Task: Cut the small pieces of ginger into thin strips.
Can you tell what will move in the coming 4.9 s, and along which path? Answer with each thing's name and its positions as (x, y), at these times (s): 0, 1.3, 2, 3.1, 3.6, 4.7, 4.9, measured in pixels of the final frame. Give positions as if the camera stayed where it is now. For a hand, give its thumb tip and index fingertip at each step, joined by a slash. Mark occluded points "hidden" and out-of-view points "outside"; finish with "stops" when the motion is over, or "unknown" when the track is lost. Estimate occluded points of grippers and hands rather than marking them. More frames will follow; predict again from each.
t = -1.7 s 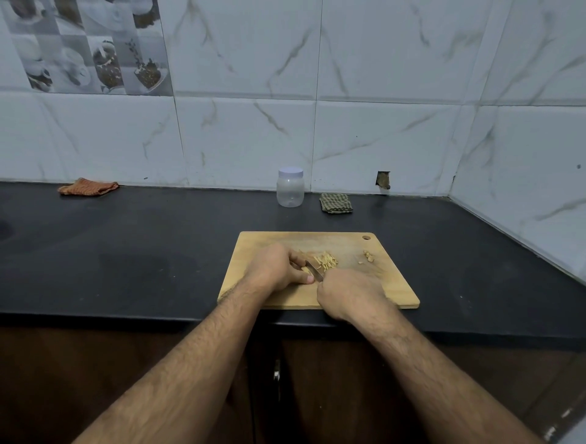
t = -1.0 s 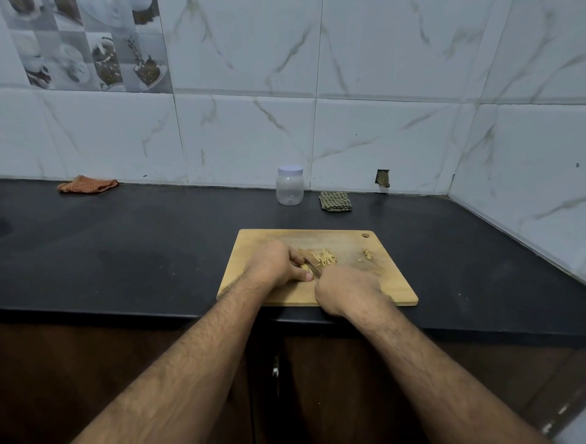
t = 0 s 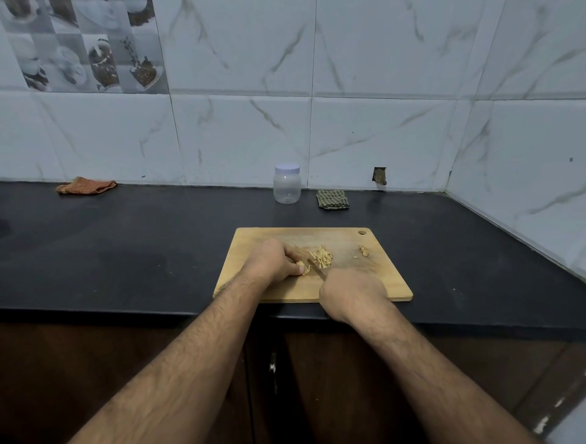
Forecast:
right hand: (333, 290)/(330, 289) (331, 287)/(329, 287) (320, 281)/(321, 281) (319, 279)/(319, 279) (323, 291)/(323, 286) (335, 289)/(332, 288) (324, 284)/(324, 285)

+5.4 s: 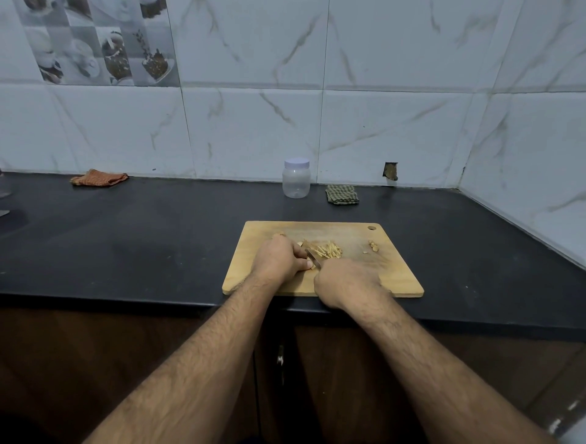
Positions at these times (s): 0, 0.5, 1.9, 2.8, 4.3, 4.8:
small knife with yellow handle: (315, 259) (322, 273) (321, 265) (317, 263) (321, 265) (321, 271)
right hand: (326, 276)/(327, 275) (337, 304)/(334, 298) (335, 281)/(333, 280) (327, 277)/(330, 280) (335, 287)/(335, 285) (333, 296)/(331, 290)

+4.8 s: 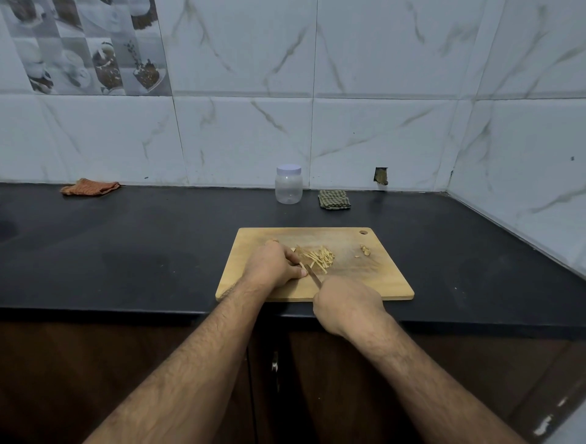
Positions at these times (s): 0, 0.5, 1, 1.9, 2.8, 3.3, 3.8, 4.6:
small knife with yellow handle: (313, 276) (318, 280) (310, 268) (307, 265) (311, 276) (312, 272) (316, 271) (309, 268)
right hand: (325, 301)/(324, 295) (334, 305)/(331, 302) (323, 285)/(323, 286) (317, 285)/(321, 284) (328, 307)/(325, 299) (329, 303)/(327, 295) (329, 290)/(330, 288) (325, 293)/(325, 299)

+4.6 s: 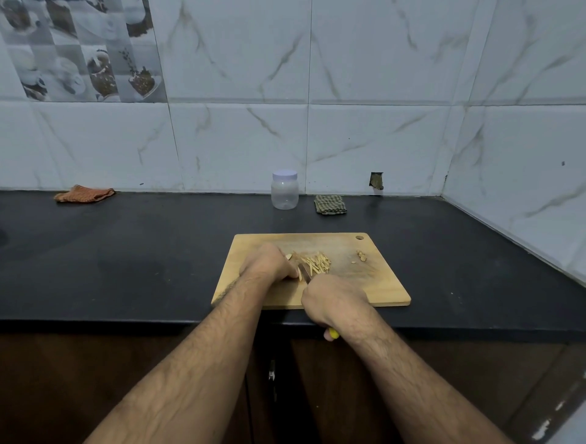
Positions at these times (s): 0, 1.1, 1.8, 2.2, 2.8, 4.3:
right hand: (322, 300)/(321, 306) (309, 301)/(311, 303) (308, 318)/(308, 308) (310, 327)/(308, 320) (319, 320)/(319, 309) (311, 312)/(309, 311)

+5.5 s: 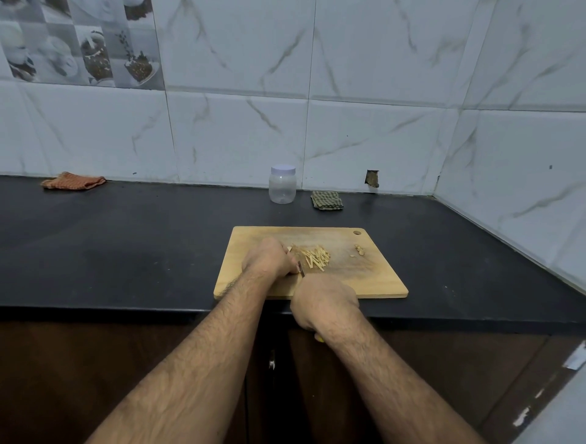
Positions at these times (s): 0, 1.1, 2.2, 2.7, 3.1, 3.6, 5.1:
small knife with yellow handle: (301, 270) (306, 273) (320, 267) (326, 260) (316, 259) (317, 255) (319, 275)
ginger slice: (289, 249) (289, 249) (289, 249) (289, 249) (291, 248) (301, 263) (302, 262)
left hand: (298, 269)/(294, 268) (295, 263)/(291, 268) (278, 256)/(279, 261) (277, 248)/(279, 252) (279, 248)/(284, 253) (296, 262)/(296, 265) (298, 265)/(303, 259)
right hand: (308, 313)/(307, 302) (319, 297)/(317, 294) (334, 281)/(333, 287) (344, 270)/(343, 276) (330, 273)/(332, 290) (329, 272)/(329, 283) (333, 301)/(328, 295)

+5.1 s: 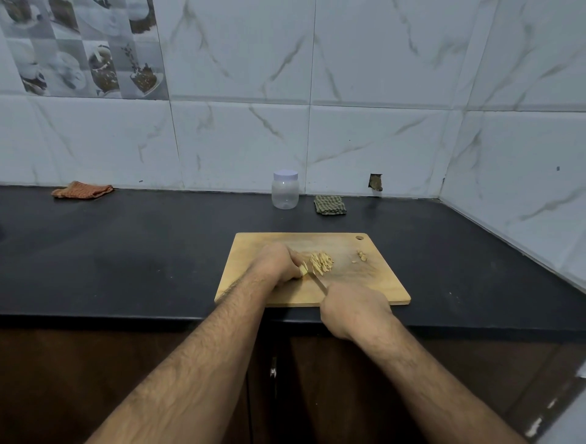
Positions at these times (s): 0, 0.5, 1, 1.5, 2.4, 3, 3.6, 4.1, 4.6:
small knife with yellow handle: (319, 282) (316, 272) (308, 269) (318, 285) (306, 268) (306, 267) (315, 275) (305, 270) (312, 283)
right hand: (333, 309)/(328, 303) (330, 293)/(328, 295) (320, 287)/(321, 286) (332, 313)/(329, 309) (320, 289)/(320, 287) (320, 290)/(319, 287) (333, 302)/(330, 296) (319, 292)/(319, 289) (328, 312)/(325, 307)

